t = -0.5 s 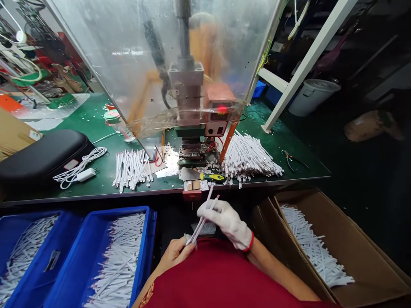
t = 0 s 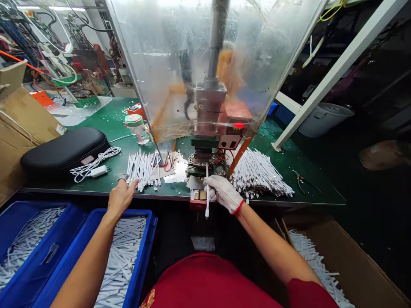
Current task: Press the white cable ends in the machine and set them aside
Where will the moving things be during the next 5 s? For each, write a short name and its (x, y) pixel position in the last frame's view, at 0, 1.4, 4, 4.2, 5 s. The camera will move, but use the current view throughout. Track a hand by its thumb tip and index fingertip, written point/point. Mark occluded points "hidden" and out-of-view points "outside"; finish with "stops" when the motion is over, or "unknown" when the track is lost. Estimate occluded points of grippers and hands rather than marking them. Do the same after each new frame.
white cable pair: (207, 190) (201, 188) (281, 152) (277, 147) (232, 192)
left hand: (136, 180)/(130, 186) (204, 207)/(203, 221) (175, 216)/(173, 214) (202, 217)/(203, 217) (230, 209)/(227, 218)
right hand: (204, 178)/(206, 185) (199, 177)/(200, 182) (282, 156)/(285, 162) (275, 158)/(275, 164) (227, 198)/(227, 204)

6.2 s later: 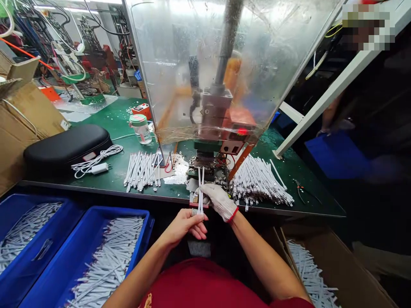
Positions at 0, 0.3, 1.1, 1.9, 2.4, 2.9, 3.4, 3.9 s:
white cable pair: (200, 192) (200, 190) (199, 189) (199, 191) (199, 191) (199, 190) (199, 194) (175, 212)
left hand: (205, 214)/(207, 220) (204, 212)/(206, 220) (202, 208)/(204, 221) (202, 202)/(207, 218) (202, 201)/(208, 215) (203, 202)/(208, 215) (200, 212)/(206, 226) (173, 238)/(180, 241)
right hand: (200, 185)/(197, 192) (199, 184)/(196, 192) (197, 181)/(196, 188) (198, 171)/(195, 175) (199, 171)/(196, 175) (198, 170)/(196, 174) (199, 172)/(196, 178) (244, 172)/(241, 177)

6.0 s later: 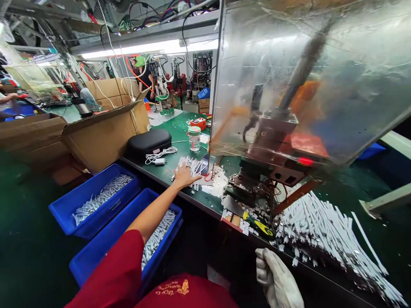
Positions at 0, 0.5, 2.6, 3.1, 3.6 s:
left hand: (198, 175)/(188, 168) (184, 171)/(178, 164) unknown
right hand: (263, 249)/(256, 251) (253, 247)/(248, 250) (220, 258)/(221, 266) (281, 254)/(273, 257) unknown

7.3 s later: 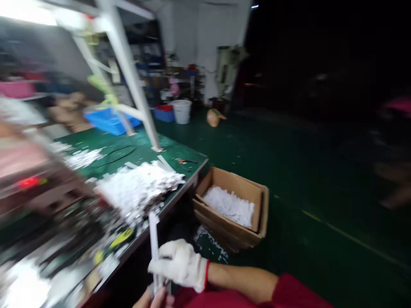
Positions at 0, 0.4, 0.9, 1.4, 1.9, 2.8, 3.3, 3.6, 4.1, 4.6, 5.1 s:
white cable pair: (155, 252) (81, 300) (68, 284) (58, 292) (62, 285) (64, 281) (67, 282) (68, 283) (72, 285) (71, 284) (73, 287)
left hand: (173, 268)/(179, 265) outside (88, 305)/(112, 294) outside/(108, 306) (79, 307)/(110, 298) (80, 306)/(106, 301) (80, 307)/(106, 302) (82, 307)/(108, 299) (78, 299)/(113, 291) (80, 297)/(112, 289) outside/(119, 301)
right hand: (154, 271)/(151, 271) outside (59, 285)/(68, 291) (43, 292)/(56, 297) (48, 284)/(61, 290) (54, 270)/(67, 279) (56, 270)/(69, 277) (53, 265)/(59, 271) (55, 254)/(56, 266) (51, 254)/(55, 265) (50, 259)/(55, 270)

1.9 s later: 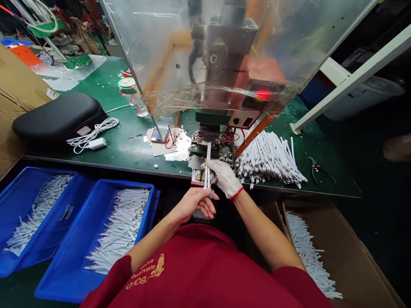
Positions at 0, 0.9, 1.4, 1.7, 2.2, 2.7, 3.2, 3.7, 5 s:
white cable pair: (208, 167) (209, 166) (208, 167) (209, 169) (208, 171) (209, 170) (210, 174) (206, 217) (216, 237)
left hand: (212, 188)/(218, 199) (213, 188)/(216, 199) (213, 188)/(216, 199) (212, 189)/(216, 198) (214, 184)/(218, 197) (215, 184)/(218, 195) (212, 192)/(218, 205) (197, 233)/(196, 243) (214, 244)/(214, 246)
right hand: (206, 161)/(203, 167) (208, 156)/(205, 165) (207, 156)/(205, 164) (208, 152)/(205, 157) (208, 147)/(205, 153) (208, 145)/(206, 152) (212, 149)/(207, 156) unknown

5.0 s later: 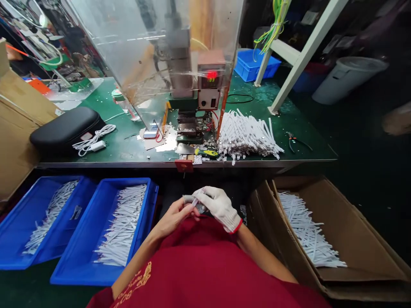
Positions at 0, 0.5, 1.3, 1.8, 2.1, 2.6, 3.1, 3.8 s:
white cable pair: (196, 202) (191, 202) (176, 192) (172, 193) (173, 193) (171, 191) (171, 192) (168, 206)
black and orange cutting pliers: (294, 141) (294, 141) (256, 186) (193, 190) (194, 192) (203, 189) (194, 192) (204, 185)
left hand: (193, 205)/(196, 211) (192, 202)/(193, 202) (179, 191)/(181, 191) (175, 191)/(178, 188) (175, 192)/(178, 189) (173, 190)/(176, 191) (174, 191)/(178, 190) (168, 190)/(172, 196)
right hand: (195, 195)/(193, 198) (288, 148)/(299, 146) (256, 187)/(244, 189) (192, 194)/(192, 178) (192, 197)/(193, 183) (196, 191)/(199, 180) (191, 196)/(194, 181) (196, 188)/(199, 181)

